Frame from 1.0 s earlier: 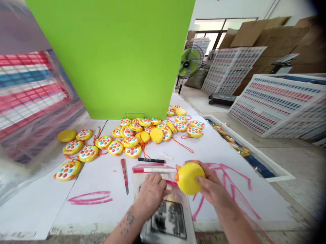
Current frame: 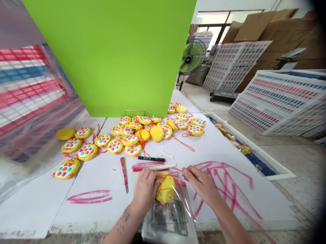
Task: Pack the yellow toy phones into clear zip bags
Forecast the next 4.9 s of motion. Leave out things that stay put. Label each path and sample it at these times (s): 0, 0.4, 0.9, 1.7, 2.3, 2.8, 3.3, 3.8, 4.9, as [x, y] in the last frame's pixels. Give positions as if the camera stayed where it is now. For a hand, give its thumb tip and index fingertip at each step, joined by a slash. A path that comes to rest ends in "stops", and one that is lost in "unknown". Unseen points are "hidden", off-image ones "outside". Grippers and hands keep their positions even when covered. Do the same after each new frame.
yellow toy phone with orange cord: [166, 190] [167, 191] [165, 204] [167, 201] [166, 202] [166, 203] [167, 208] [169, 211] [173, 200]
clear plastic bag with printed label: [168, 207] [168, 208] [165, 199] [167, 199] [165, 198] [168, 201] [167, 204] [169, 208] [173, 197]
left hand: [160, 179]/[161, 179] [161, 181]/[160, 185] [154, 175]/[150, 164] [156, 172]/[159, 170] [155, 172]/[159, 171] [159, 175]/[161, 172] [159, 177]/[162, 181] [161, 178]/[166, 180] [161, 178]/[163, 174]
right hand: [181, 171]/[181, 179] [175, 176]/[177, 186] [181, 176]/[175, 180] [171, 179]/[165, 173] [169, 173]/[167, 179] [169, 173]/[164, 172] [158, 174]/[150, 168] [163, 171]/[156, 169] [183, 174]/[179, 172]

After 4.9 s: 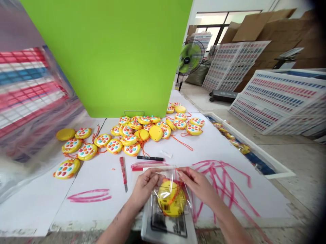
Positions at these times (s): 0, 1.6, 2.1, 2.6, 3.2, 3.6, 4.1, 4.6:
yellow toy phone with orange cord: [171, 198] [239, 120] hidden hidden hidden hidden hidden hidden
yellow toy phone with orange cord: [156, 133] [156, 133] [153, 134] [159, 137] [162, 171] [162, 170] [180, 168] [180, 182]
clear plastic bag with printed label: [172, 195] [240, 119] hidden hidden hidden hidden hidden hidden
left hand: [160, 176]/[161, 172] [159, 173]/[160, 170] [158, 176]/[163, 176] [160, 176]/[159, 166] [166, 187]/[159, 167] [165, 183]/[158, 165] [169, 190]/[166, 182] [166, 187]/[166, 186]
right hand: [181, 173]/[178, 171] [237, 146]/[240, 139] [160, 128]/[161, 127] [163, 136]/[165, 128] [163, 167]/[163, 159] [163, 169]/[164, 156] [179, 168]/[183, 152] [188, 189]/[177, 167]

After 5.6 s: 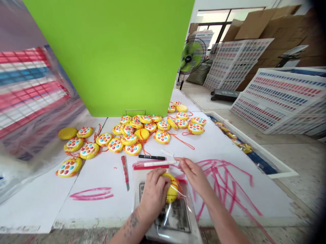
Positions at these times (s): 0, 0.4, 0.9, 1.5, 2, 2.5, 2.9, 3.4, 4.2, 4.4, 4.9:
yellow toy phone with orange cord: [170, 188] [170, 190] [166, 203] [171, 212] [172, 211] [171, 222] [172, 219] [174, 209] [172, 208] [170, 205] [172, 205]
clear plastic bag with printed label: [167, 207] [170, 207] [167, 200] [172, 211] [175, 209] [172, 222] [173, 218] [176, 207] [174, 205] [172, 202] [173, 201]
left hand: [166, 182]/[170, 183] [166, 179]/[170, 182] [155, 175]/[152, 167] [160, 182]/[163, 176] [156, 182]/[160, 179] [158, 185]/[162, 181] [158, 185]/[162, 179] [157, 182]/[160, 176] stops
right hand: [179, 161]/[173, 161] [177, 174]/[169, 165] [180, 173]/[174, 161] [164, 181]/[153, 169] [206, 160]/[207, 156] [159, 182]/[150, 175] [164, 171]/[157, 169] [191, 174]/[190, 169] [214, 160]/[215, 163] [245, 171]/[240, 165] [200, 182]/[189, 175]

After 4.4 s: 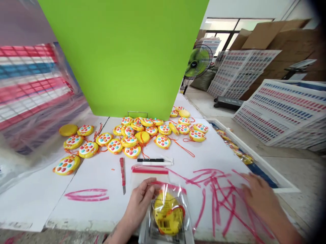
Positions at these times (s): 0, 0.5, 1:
right hand: [247, 184]/[242, 178] [200, 192]/[189, 184] [176, 187]/[172, 187]

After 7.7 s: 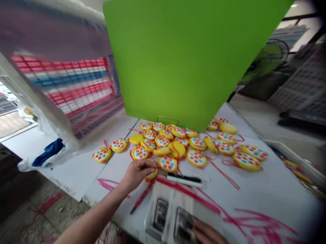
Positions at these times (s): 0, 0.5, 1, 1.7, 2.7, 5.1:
left hand: [155, 169]/[155, 167] [172, 227]/[173, 213] [170, 229]/[170, 215] [158, 215]/[157, 211] [99, 167]/[100, 165] [186, 200]/[188, 200]

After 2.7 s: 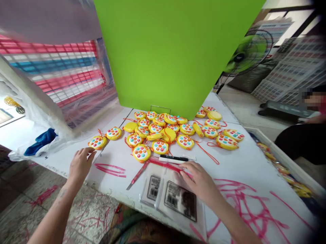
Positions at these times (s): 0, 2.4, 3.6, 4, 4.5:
yellow toy phone with orange cord: [160, 146] [160, 146] [171, 142] [196, 177] [230, 150]
left hand: [95, 152]/[96, 151] [175, 176]/[177, 175] [176, 178]/[180, 169] [176, 177]/[177, 164] [176, 174]/[172, 157]
right hand: [183, 171]/[179, 168] [184, 167]/[184, 158] [174, 150]/[171, 139] [206, 189]/[197, 171] [235, 155]/[237, 145]

